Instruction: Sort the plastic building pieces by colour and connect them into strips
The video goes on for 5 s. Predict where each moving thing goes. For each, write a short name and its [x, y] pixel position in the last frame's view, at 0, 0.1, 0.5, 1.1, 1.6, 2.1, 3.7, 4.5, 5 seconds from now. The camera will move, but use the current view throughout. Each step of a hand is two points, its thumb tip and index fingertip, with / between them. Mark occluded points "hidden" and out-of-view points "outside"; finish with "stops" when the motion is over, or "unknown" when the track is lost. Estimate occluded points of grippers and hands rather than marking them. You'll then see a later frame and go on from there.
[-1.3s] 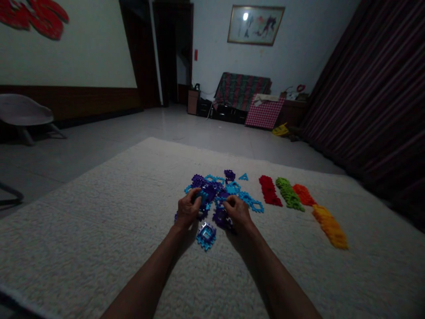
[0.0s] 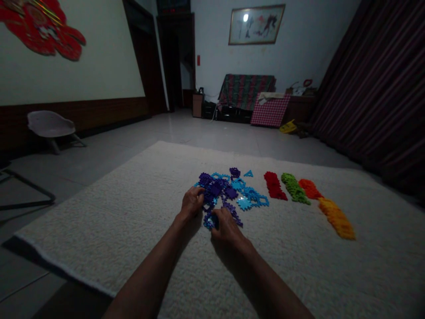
left hand: [201, 195]/[205, 190] [201, 191]/[203, 183] [200, 189]/[199, 181] [191, 182]/[190, 176] [206, 183]/[201, 179] [206, 186]/[203, 178] [231, 194]/[233, 193] [241, 164]/[243, 162] [249, 177]/[247, 173]
right hand: [216, 228]/[210, 214] [217, 229]/[211, 215] [220, 221]/[214, 208] [221, 207]/[216, 201] [216, 203]/[212, 202] [238, 188]/[235, 188] [241, 194]/[240, 188] [249, 198]/[247, 192] [248, 199]/[247, 193]

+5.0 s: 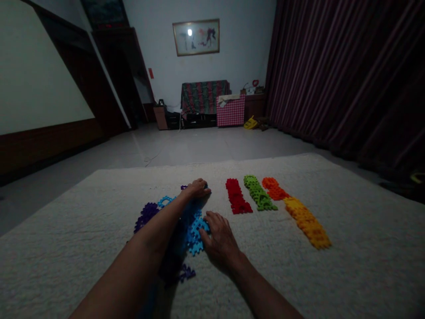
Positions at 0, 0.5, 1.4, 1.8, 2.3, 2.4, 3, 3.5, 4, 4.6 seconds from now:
light blue triangle piece: [206, 187] [191, 199] hidden hidden [189, 208] stops
light blue square frame piece: hidden hidden [192, 251] [207, 220] [208, 187] [208, 187] [207, 188] hidden hidden hidden
light blue square frame piece: hidden hidden hidden hidden hidden hidden [185, 218] [206, 193] [212, 186] [210, 187]
left hand: [209, 191]/[207, 186] [193, 206]/[195, 200] [195, 215]/[204, 212] [194, 211]/[203, 206] [178, 198]/[184, 191] [176, 198]/[182, 191] [167, 196]/[172, 190] [169, 196]/[175, 191] [168, 196]/[174, 191] [181, 195]/[188, 190]
right hand: [202, 230]/[201, 220] [199, 235]/[200, 225] [198, 252]/[194, 236] [213, 226]/[209, 209] [215, 190]/[209, 182] [214, 191]/[208, 182] [191, 223]/[187, 220] [210, 190]/[209, 190] [215, 185]/[219, 182] [215, 240]/[203, 224]

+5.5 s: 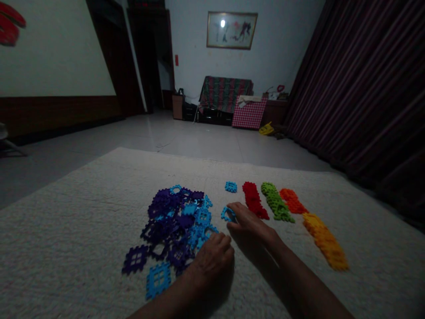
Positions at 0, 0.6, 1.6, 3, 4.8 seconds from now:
light blue square frame piece: hidden [211, 235] [204, 218] [229, 187] hidden
solid light blue square piece: hidden hidden hidden [197, 195] [228, 183]
left hand: [229, 258]/[229, 260] [240, 246]/[245, 249] [184, 216]/[191, 211] [190, 193]/[195, 191] [191, 193]/[192, 187]

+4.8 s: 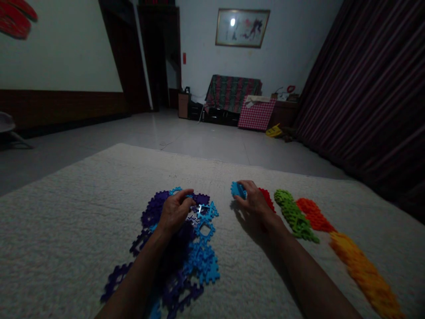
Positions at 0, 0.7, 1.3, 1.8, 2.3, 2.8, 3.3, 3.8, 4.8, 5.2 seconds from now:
light blue square frame piece: hidden [205, 213] [207, 208] [232, 187] [235, 191] [238, 189] [238, 189] hidden hidden hidden
light blue square frame piece: [205, 230] [205, 230] [205, 230] [205, 230] [205, 230] [202, 230] [232, 213] [232, 199] [238, 196] [238, 196]
left hand: [193, 200]/[194, 192] [187, 199]/[192, 193] [188, 200]/[194, 196] [188, 199]/[193, 194] [187, 199]/[192, 195] [187, 199]/[192, 194] [188, 199]/[193, 194] [188, 199]/[194, 195] [181, 198]/[187, 193] [185, 197]/[193, 195]
right hand: [238, 199]/[233, 190] [221, 219]/[207, 202] [211, 216]/[206, 215] [235, 194]/[228, 191] [238, 201]/[229, 195] [213, 236]/[196, 230] [236, 210]/[231, 212] [235, 206]/[230, 192] [222, 224]/[217, 220] [203, 274]/[197, 240]

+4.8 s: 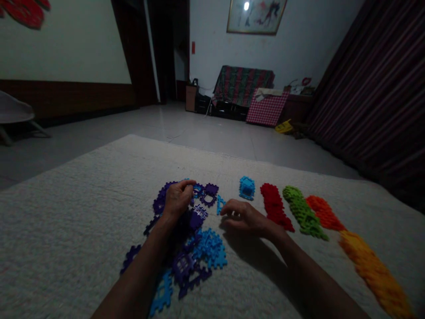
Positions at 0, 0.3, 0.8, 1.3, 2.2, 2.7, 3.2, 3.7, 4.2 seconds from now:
light blue square frame piece: [210, 243] [210, 243] [233, 214] [236, 216] [246, 196] [246, 196] hidden hidden hidden
solid light blue square piece: [217, 256] [217, 256] [217, 256] [217, 256] [217, 256] [218, 254] [245, 195] [244, 199] [244, 199]
left hand: [190, 189]/[195, 184] [194, 189]/[201, 187] [197, 191]/[203, 190] [199, 192]/[204, 190] [197, 192]/[204, 189] [202, 210]/[209, 206] [202, 205]/[208, 201] [196, 198]/[203, 195] [196, 197]/[202, 194]
right hand: [229, 216]/[224, 212] [211, 261]/[205, 229] [234, 223]/[228, 204] [244, 224]/[236, 214] [231, 252]/[223, 245] [231, 270]/[221, 255] [248, 203]/[247, 193] [226, 226]/[221, 221] [205, 258]/[197, 237]

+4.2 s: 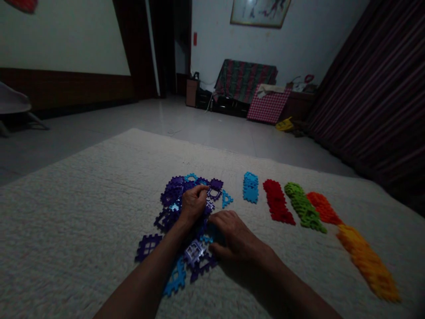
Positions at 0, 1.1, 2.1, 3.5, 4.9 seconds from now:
light blue square lattice piece: [209, 236] [246, 209] [249, 199] [249, 199] hidden
light blue square frame piece: hidden hidden hidden [231, 217] [252, 202]
left hand: [203, 191]/[209, 188] [204, 191]/[209, 189] [180, 184]/[178, 179] [184, 185]/[184, 181] [181, 185]/[184, 180]
right hand: [214, 247]/[206, 228] [249, 217]/[240, 203] [216, 196]/[210, 191] [240, 224]/[234, 213] [211, 194]/[209, 194]

